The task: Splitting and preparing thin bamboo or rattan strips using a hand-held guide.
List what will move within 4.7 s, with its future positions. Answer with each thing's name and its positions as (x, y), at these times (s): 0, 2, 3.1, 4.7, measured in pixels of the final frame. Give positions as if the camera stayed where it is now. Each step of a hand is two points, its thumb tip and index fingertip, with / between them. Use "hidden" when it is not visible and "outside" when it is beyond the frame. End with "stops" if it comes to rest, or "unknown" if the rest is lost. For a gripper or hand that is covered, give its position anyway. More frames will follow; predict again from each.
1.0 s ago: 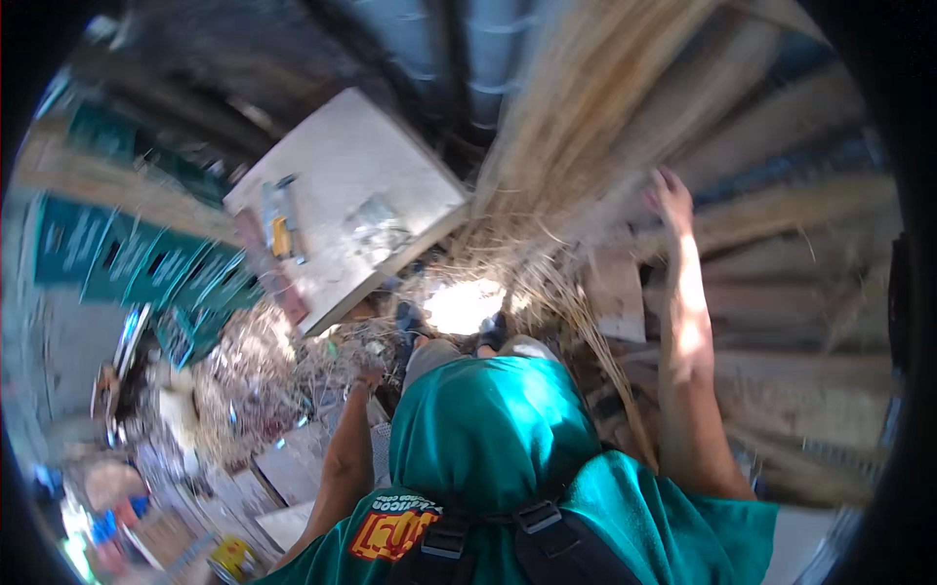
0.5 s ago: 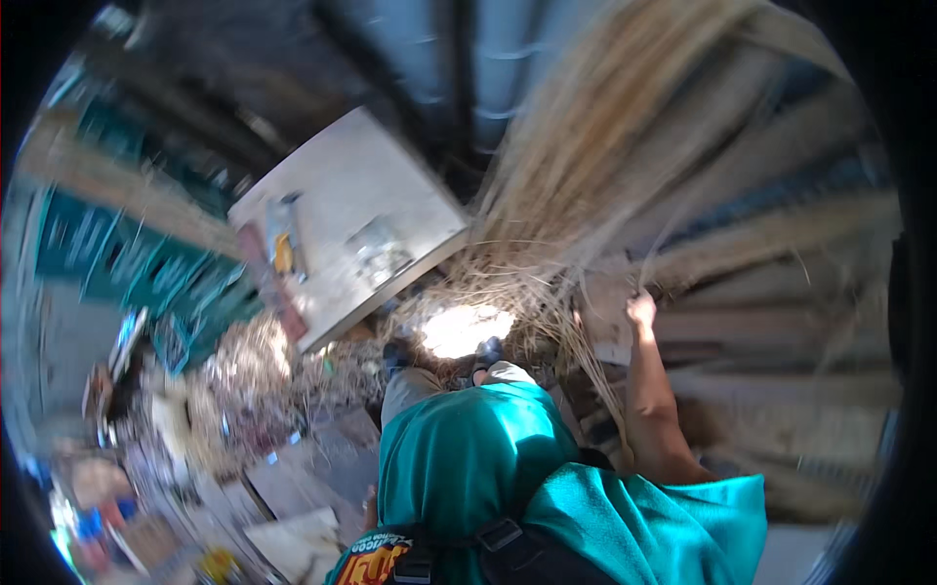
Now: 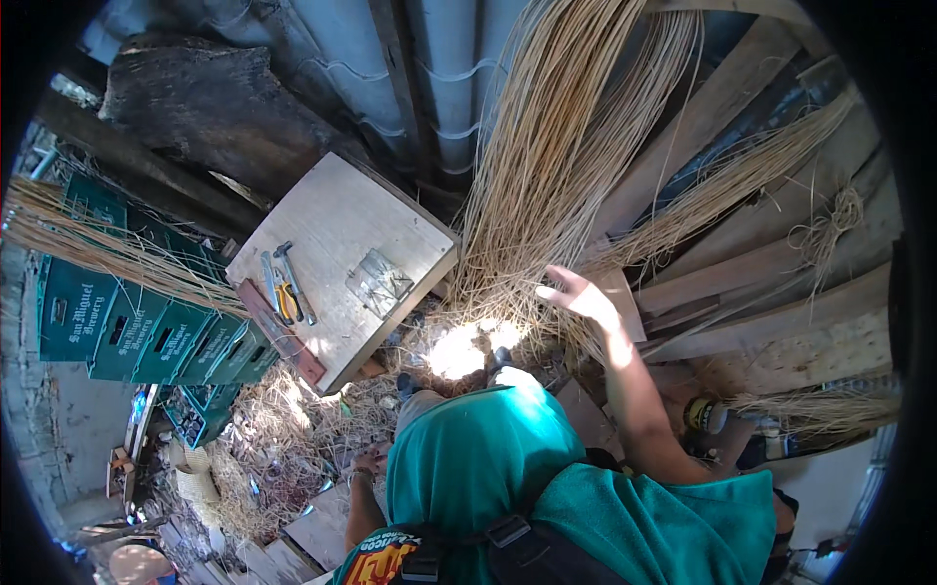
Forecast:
long thin rattan strip: hidden hidden (195, 356) (514, 368)
left hand: (383, 457)/(379, 448) (185, 269)/(161, 287) (180, 369)/(187, 369) (431, 400)/(424, 399)
right hand: (550, 289)/(562, 267) (516, 356)/(517, 357) (217, 384)/(220, 382) (525, 376)/(526, 384)

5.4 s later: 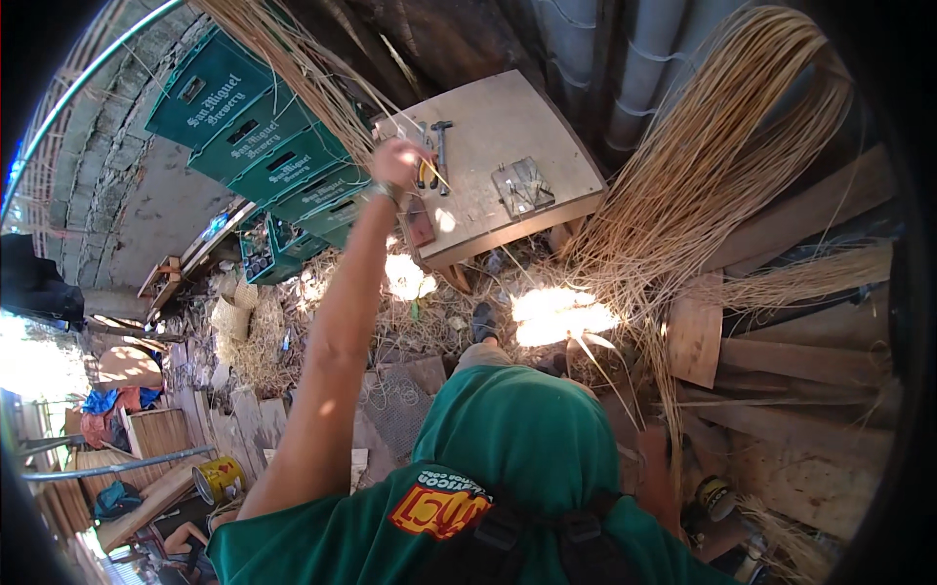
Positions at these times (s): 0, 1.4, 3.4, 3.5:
long thin rattan strip: (580, 341) (504, 37) (485, 149) (485, 151)
left hand: (417, 147)/(420, 152) outside (502, 204)/(497, 206) (503, 205)/(498, 208)
right hand: (638, 435)/(644, 435) (564, 145)/(564, 158) (529, 219)/(531, 230) (529, 217)/(532, 230)

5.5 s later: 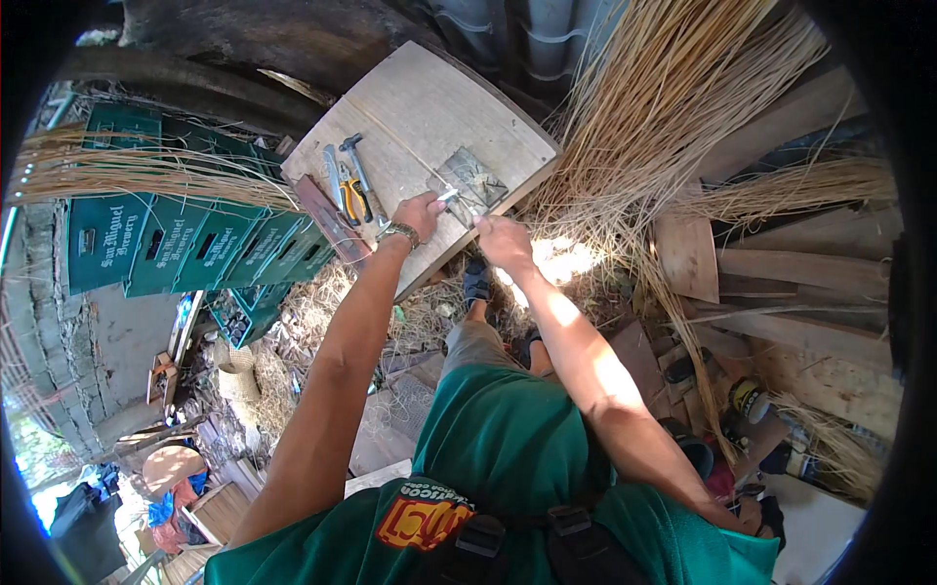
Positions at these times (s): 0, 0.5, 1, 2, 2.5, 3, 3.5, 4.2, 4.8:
long thin rattan strip: (414, 156) (512, 254) (463, 213) (583, 344) (619, 390) (638, 376) (615, 303) (643, 250) (689, 218)
small metal guide blade: (447, 196) (454, 197) (444, 197) (464, 186) (509, 305) (498, 244) hidden hidden hidden
left hand: (442, 201)/(436, 202) (445, 203)/(439, 204) (439, 204)/(434, 204) (456, 208)/(460, 183) (502, 318)/(498, 304) (495, 251)/(487, 259) (287, 160)/(288, 137) (480, 235)/(477, 241) (413, 309)/(404, 291)
right hand: (485, 227)/(493, 235) (648, 462)/(655, 455) (480, 236)/(485, 237) (602, 441)/(602, 445) (633, 410)/(624, 419) (627, 396)/(623, 405) (641, 343)/(639, 348) (766, 321)/(758, 312) (881, 230)/(880, 237)

